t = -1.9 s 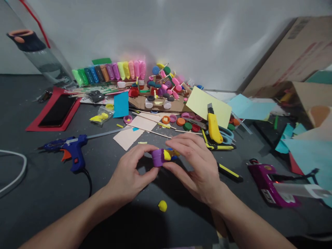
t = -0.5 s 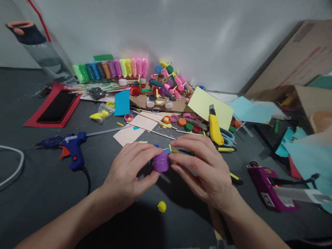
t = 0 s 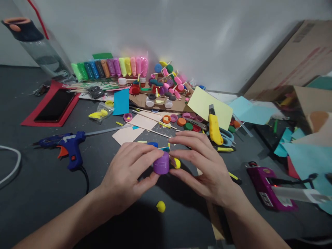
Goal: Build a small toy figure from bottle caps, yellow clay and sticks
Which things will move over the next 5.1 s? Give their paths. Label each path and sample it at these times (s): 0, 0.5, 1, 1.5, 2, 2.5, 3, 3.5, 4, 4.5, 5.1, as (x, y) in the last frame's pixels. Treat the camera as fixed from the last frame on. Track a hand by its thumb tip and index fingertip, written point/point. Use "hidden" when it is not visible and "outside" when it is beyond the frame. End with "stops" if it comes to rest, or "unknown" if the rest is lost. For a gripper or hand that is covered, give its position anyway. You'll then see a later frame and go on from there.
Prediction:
toy figure of bottle caps, sticks and yellow clay: (164, 159) (164, 159) (164, 160) (169, 163) (169, 162) (169, 155) (166, 145) (177, 155) (178, 158) (179, 159) (176, 160)
left hand: (156, 165)/(163, 156) (157, 165)/(163, 155) (157, 165)/(164, 156) (158, 167)/(162, 155) (158, 168)/(162, 154) (157, 156)/(154, 141) (155, 153)/(149, 139) (158, 173)/(158, 144) (156, 178)/(167, 164) (154, 168)/(158, 157) (163, 177)/(163, 165)
right hand: (169, 169)/(169, 155) (171, 171)/(171, 150) (171, 170)/(170, 159) (173, 167)/(172, 154) (175, 164)/(172, 152) (190, 152)/(200, 126) (165, 160)/(155, 164) (179, 152)/(169, 156) (180, 157)/(169, 157) (181, 158)/(170, 159) (176, 159)/(167, 162)

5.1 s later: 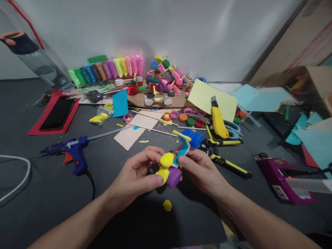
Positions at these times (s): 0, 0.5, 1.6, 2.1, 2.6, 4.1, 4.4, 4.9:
toy figure of bottle caps, sticks and yellow clay: (177, 158) (180, 154) (179, 154) (180, 150) (182, 148) (162, 145) stops
left hand: (165, 177)/(165, 165) (159, 164)/(158, 152) (159, 164)/(159, 158) (161, 164)/(158, 152) (160, 167)/(159, 151) (160, 154)/(166, 148) (161, 155)/(166, 149) (162, 158)/(168, 152)

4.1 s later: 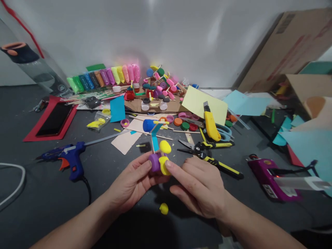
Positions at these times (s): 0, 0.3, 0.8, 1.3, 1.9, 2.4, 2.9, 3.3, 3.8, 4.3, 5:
toy figure of bottle caps, sticks and yellow clay: (157, 148) (157, 148) (158, 149) (160, 149) (154, 150) (148, 149) (149, 149) (138, 153) (133, 152) (131, 152) (125, 150)
yellow utility knife: (210, 124) (210, 124) (210, 124) (210, 124) (210, 124) (210, 124) (210, 124) (210, 124) (212, 120) (212, 119) (191, 157)
left hand: (155, 157)/(161, 151) (156, 158)/(161, 152) (157, 161)/(162, 155) (159, 162)/(163, 153) (156, 161)/(162, 150) (155, 159)/(160, 149) (156, 159)/(159, 150) (156, 161)/(153, 151) (156, 160)/(152, 149) (155, 160)/(151, 151) (153, 160)/(142, 149)
right hand: (171, 185)/(160, 161) (171, 187)/(160, 160) (173, 185)/(165, 164) (170, 182)/(167, 166) (168, 179)/(161, 156) (162, 178)/(156, 155) (162, 180)/(155, 153) (171, 166)/(164, 149) (212, 125)/(207, 124) (209, 125)/(216, 122) (203, 162)/(199, 154)

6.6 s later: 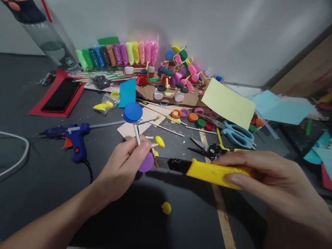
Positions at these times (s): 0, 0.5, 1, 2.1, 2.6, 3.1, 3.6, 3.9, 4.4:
toy figure of bottle caps, sticks and yellow clay: (143, 138) (144, 138) (144, 138) (145, 137) (149, 143) (150, 143) (132, 145) (131, 145) (130, 140)
yellow utility knife: (211, 172) (208, 170) (207, 169) (220, 165) (223, 171) (234, 161) (231, 154) (230, 165) (222, 161)
left hand: (149, 139)/(151, 154) (151, 139)/(153, 153) (150, 139)/(154, 146) (148, 128)/(157, 145) (148, 132)/(160, 155) (154, 142)/(166, 149) (154, 167)/(163, 140) (156, 170)/(160, 138) (157, 158)/(157, 134)
right hand: (220, 170)/(214, 168) (218, 168)/(212, 166) (216, 169)/(209, 165) (227, 164)/(221, 156) (231, 172)/(222, 161) (243, 161)/(231, 153) (231, 166)/(224, 150) (230, 169)/(221, 158) (225, 165)/(218, 158)

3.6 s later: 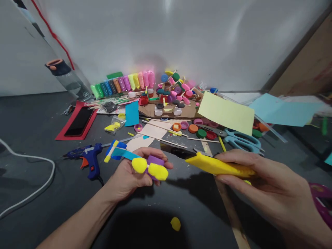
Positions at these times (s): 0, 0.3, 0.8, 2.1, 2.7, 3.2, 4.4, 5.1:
toy figure of bottle caps, sticks and yellow clay: (136, 161) (135, 161) (134, 157) (136, 156) (138, 157) (143, 162) (152, 168) (154, 171)
yellow utility knife: (213, 164) (212, 174) (207, 171) (210, 170) (222, 144) (230, 131) hidden hidden
pale yellow paper sheet: (226, 113) (226, 113) (226, 113) (226, 113) (226, 113) (235, 109) (229, 133) (229, 133)
left hand: (154, 179)/(161, 155) (156, 181)/(159, 153) (157, 172)/(156, 149) (159, 169)/(158, 151) (160, 170)/(160, 152) (167, 174)/(164, 158) (173, 183)/(171, 168) (175, 188)/(172, 170)
right hand: (223, 174)/(216, 160) (223, 178)/(214, 168) (219, 175)/(212, 168) (219, 174)/(212, 167) (223, 153)/(222, 144) (232, 134)/(237, 129) (189, 221)/(165, 168) (177, 206)/(164, 173)

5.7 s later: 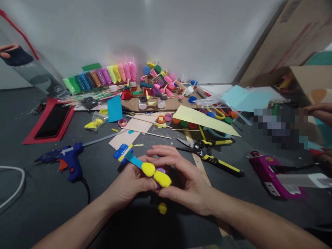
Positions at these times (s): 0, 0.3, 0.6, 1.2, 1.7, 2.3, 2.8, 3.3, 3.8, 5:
toy figure of bottle caps, sticks and yellow clay: (143, 166) (142, 166) (141, 164) (142, 165) (139, 162) (138, 161) (138, 161) (141, 165) (140, 166) (139, 167)
left hand: (162, 183)/(159, 166) (160, 181)/(160, 167) (159, 176)/(158, 163) (161, 172)/(162, 161) (156, 171)/(157, 158) (156, 172)/(159, 159) (154, 171)/(158, 158) (162, 179)/(159, 162) (161, 180)/(159, 161) (161, 183)/(157, 165)
right hand: (156, 194)/(150, 167) (158, 196)/(149, 165) (158, 186)/(149, 163) (161, 174)/(154, 165) (163, 179)/(156, 158) (167, 182)/(158, 164) (168, 182)/(158, 167) (161, 173)/(155, 166) (162, 176)/(155, 163) (160, 187)/(152, 164)

